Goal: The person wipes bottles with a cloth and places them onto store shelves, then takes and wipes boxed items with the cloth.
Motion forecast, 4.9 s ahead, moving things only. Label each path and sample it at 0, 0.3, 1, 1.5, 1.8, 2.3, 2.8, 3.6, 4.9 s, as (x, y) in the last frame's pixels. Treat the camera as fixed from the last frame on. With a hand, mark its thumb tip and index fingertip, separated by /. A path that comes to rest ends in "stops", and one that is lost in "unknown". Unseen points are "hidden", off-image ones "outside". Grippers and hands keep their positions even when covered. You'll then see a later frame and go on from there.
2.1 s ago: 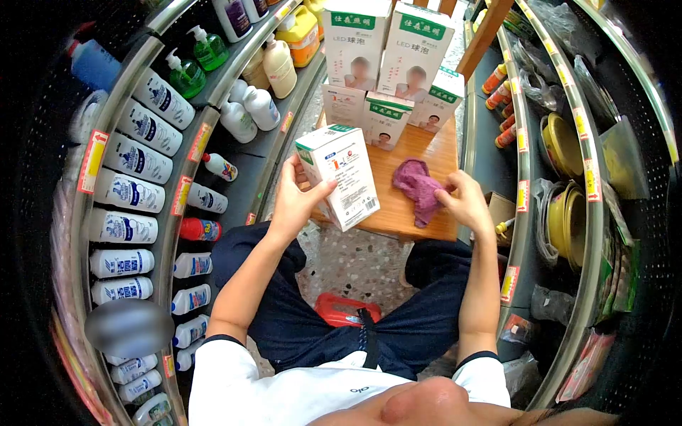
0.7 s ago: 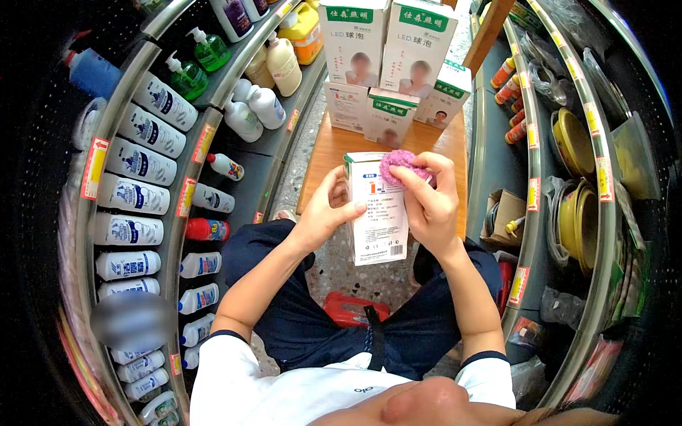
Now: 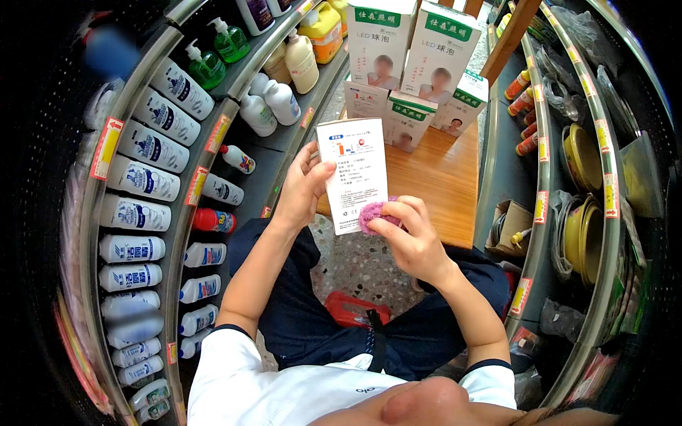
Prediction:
white and green LED bulb box: (354, 175) (360, 177) (385, 206) (380, 201) (376, 201) (375, 198) (373, 196) (379, 188) (377, 178)
pink-purple cloth: (376, 216) (381, 213) (403, 170) (381, 179) (374, 185) (376, 223) (392, 231) (405, 207) (404, 212)
left hand: (331, 162)/(330, 141) (341, 166)/(338, 143) (383, 210)/(370, 167) (373, 194)/(357, 167) (357, 174)/(356, 168) (355, 170)/(354, 169) (350, 169)/(357, 173) (341, 160)/(355, 159) (357, 182)/(347, 154)
right hand: (388, 234)/(375, 222) (395, 231)/(380, 219) (410, 193)/(401, 171) (390, 203)/(378, 181) (384, 211)/(371, 190) (377, 251)/(364, 234) (404, 254)/(388, 242) (412, 214)/(405, 204) (411, 228)/(400, 215)

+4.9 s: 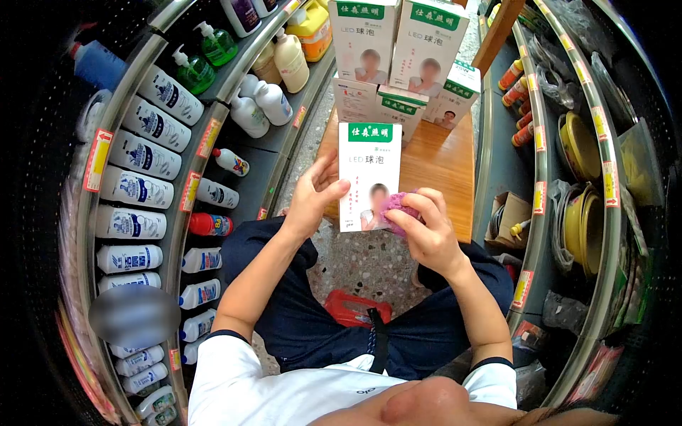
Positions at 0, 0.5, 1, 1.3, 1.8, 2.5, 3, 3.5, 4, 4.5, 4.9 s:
white and green LED bulb box: (369, 176) (382, 194) (381, 194) (363, 173) (349, 158) (372, 178) (385, 200) (373, 188) stops
pink-purple cloth: (397, 210) (420, 181) (414, 173) (390, 197) (373, 214) (385, 193) (409, 161) (376, 189) (382, 220) (377, 215) (380, 213)
left hand: (347, 181)/(337, 152) (367, 207)/(352, 166) (366, 204)/(350, 164) (348, 183)/(331, 150) (333, 170)/(312, 139) (361, 193)/(343, 157) (376, 217)/(359, 172) (364, 198)/(345, 167) (359, 192)/(341, 166) (355, 184)/(344, 162) (355, 188)/(343, 164)
right hand: (405, 225)/(393, 213) (423, 199)/(414, 180) (417, 194)/(409, 173) (396, 214)/(384, 197) (380, 235)/(366, 222) (389, 215)/(381, 197) (406, 189)/(402, 163) (383, 213)/(373, 193) (383, 245)/(368, 234) (389, 232)/(375, 220) (386, 228)/(376, 219)

